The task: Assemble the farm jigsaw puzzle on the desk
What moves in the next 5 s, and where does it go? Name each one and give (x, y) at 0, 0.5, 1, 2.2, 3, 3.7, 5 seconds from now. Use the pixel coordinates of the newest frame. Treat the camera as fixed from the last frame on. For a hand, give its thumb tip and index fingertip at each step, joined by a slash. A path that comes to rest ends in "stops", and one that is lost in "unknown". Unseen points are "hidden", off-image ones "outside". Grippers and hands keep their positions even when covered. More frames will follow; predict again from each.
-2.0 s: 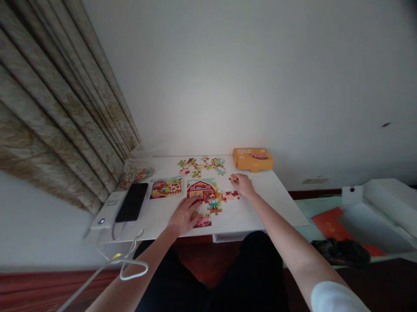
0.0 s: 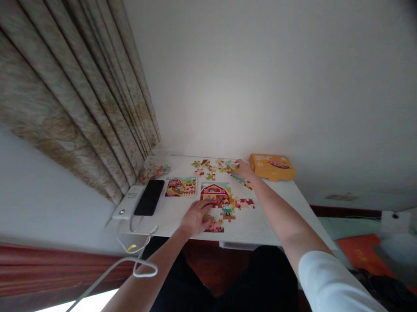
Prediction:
cream, red and orange puzzle piece: (248, 185) (248, 185) (248, 185) (248, 185) (250, 184) (255, 188) (256, 213)
yellow-green puzzle piece with red patch: (237, 166) (256, 198) (258, 203) (240, 192) stops
left hand: (210, 217)/(215, 207) (226, 213)/(229, 206) (239, 214)/(240, 203) (239, 214)/(240, 205) (236, 198)/(236, 200) (234, 205)/(235, 196) (253, 217)/(248, 217)
right hand: (232, 172)/(234, 164) (253, 203)/(257, 194) (255, 206)/(257, 197) (237, 195)/(235, 192) (251, 189)/(256, 183) (256, 192)/(258, 187) (260, 216)/(261, 209)

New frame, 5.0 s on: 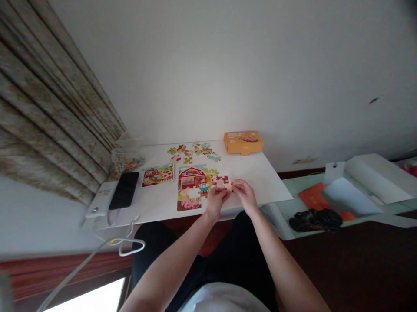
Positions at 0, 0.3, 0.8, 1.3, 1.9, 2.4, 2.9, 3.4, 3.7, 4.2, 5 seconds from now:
left hand: (226, 189)/(223, 190) (227, 191)/(223, 193) (217, 193)/(218, 187) (217, 195)/(218, 187) (229, 192)/(230, 182) (230, 191)/(230, 182) (218, 189)/(221, 181) (214, 189)/(220, 181) (216, 189)/(220, 182) (216, 189)/(220, 183) (195, 189)/(200, 188)
right hand: (232, 186)/(233, 181) (230, 187)/(231, 183) (227, 191)/(226, 186) (237, 186)/(234, 180) (235, 180)/(232, 176) (235, 179)/(232, 177) (232, 191)/(231, 190) (227, 189)/(225, 187) (226, 189)/(224, 187) (230, 191)/(231, 187) (236, 188)/(236, 189)

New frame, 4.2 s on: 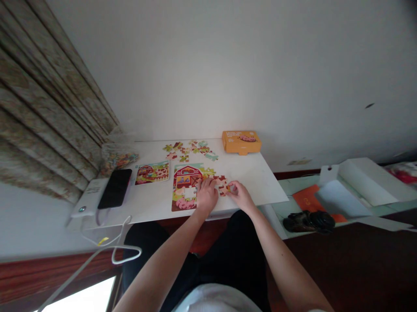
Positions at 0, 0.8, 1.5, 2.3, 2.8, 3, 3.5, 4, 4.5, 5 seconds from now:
cream, red and orange puzzle piece: (223, 191) (231, 189) (232, 190) (232, 190) (232, 190) (232, 189) (232, 189) (232, 188) (236, 182) (236, 182)
cow-spotted puzzle piece: (172, 156) (172, 156) (169, 157) (180, 153) (227, 185) (226, 188) (224, 194) (224, 188) stops
left hand: (212, 189)/(217, 183) (192, 189)/(197, 188) (182, 193)/(184, 186) (183, 193)/(185, 185) (190, 192)/(195, 187) (213, 198)/(218, 189) (222, 200)/(227, 191) (223, 193)/(224, 187) stops
right hand: (227, 191)/(228, 187) (234, 189)/(234, 189) (176, 164)/(171, 161) (183, 154)/(183, 153) (229, 186)/(233, 182) (228, 189)/(231, 186) (225, 193)/(227, 190) (234, 187)/(232, 185) (238, 183)/(235, 181) (238, 183)/(235, 181)

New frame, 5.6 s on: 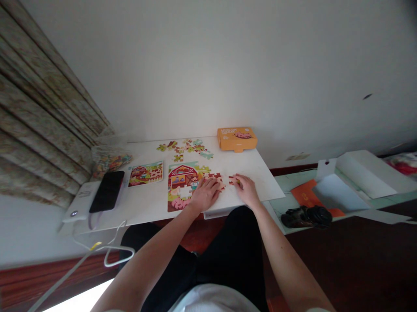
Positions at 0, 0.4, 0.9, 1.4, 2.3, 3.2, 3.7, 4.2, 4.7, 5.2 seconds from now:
cream and brown puzzle piece: hidden hidden hidden hidden (198, 149) (201, 150) (204, 148) (228, 170) stops
left hand: (219, 192)/(221, 186) (218, 192)/(221, 186) (219, 192)/(221, 186) (219, 191)/(221, 187) (178, 195)/(179, 187) (178, 196)/(180, 188) (178, 195)/(180, 187) (182, 190)/(185, 184) (225, 192)/(226, 185) (227, 194)/(226, 182)
right hand: (235, 181)/(231, 178) (233, 184)/(229, 180) (229, 185)/(225, 184) (230, 186)/(225, 183) (201, 156)/(201, 152) (198, 155)/(206, 151) (199, 151)/(202, 149) (230, 169)/(232, 168) (227, 174)/(228, 171) (227, 174)/(226, 173)

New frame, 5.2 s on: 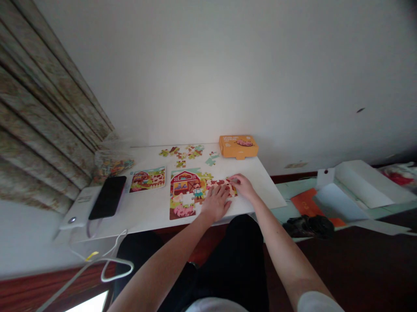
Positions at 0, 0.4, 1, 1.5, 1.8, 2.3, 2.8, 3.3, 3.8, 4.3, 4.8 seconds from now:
yellow-green puzzle piece: hidden hidden hidden hidden hidden (190, 154) (186, 154) (201, 176) (209, 187) (210, 192) (207, 194)
left hand: (230, 202)/(229, 190) (231, 202)/(229, 189) (231, 201)/(230, 190) (224, 191)/(225, 185) (192, 161)/(192, 155) (191, 159)/(190, 152) (192, 153)/(190, 153) (206, 181)/(205, 183) (215, 195)/(217, 197) (202, 202)/(203, 197) (203, 204)/(206, 196)
right hand: (230, 181)/(228, 180) (229, 181)/(227, 180) (230, 182)/(225, 181) (230, 180)/(228, 178) (236, 175)/(234, 174) (234, 175)/(233, 173) (234, 175)/(233, 174) (236, 174)/(235, 174) (211, 192)/(214, 184) (218, 198)/(210, 193) (214, 199)/(207, 197)

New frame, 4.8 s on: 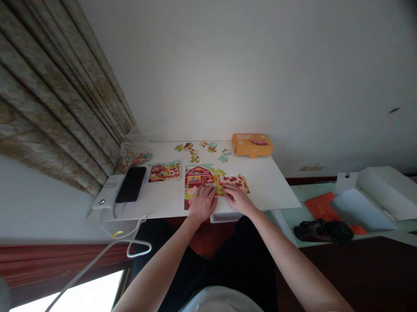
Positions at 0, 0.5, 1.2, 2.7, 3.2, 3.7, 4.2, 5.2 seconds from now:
leafy green puzzle piece: (179, 148) (179, 148) (179, 148) (177, 148) (194, 150) (238, 179) (243, 175) (231, 171)
left hand: (215, 198)/(218, 190) (221, 200)/(224, 192) (229, 202)/(231, 191) (197, 195)/(197, 186) (196, 194)/(197, 186) (207, 192)/(211, 189) (232, 187)/(230, 179) (231, 188)/(233, 179)
right hand: (226, 194)/(219, 191) (235, 183)/(230, 179) (234, 185)/(231, 179) (179, 151)/(178, 145) (196, 153)/(199, 146) (238, 182)/(244, 180) (243, 176)/(245, 172) (230, 173)/(228, 170)

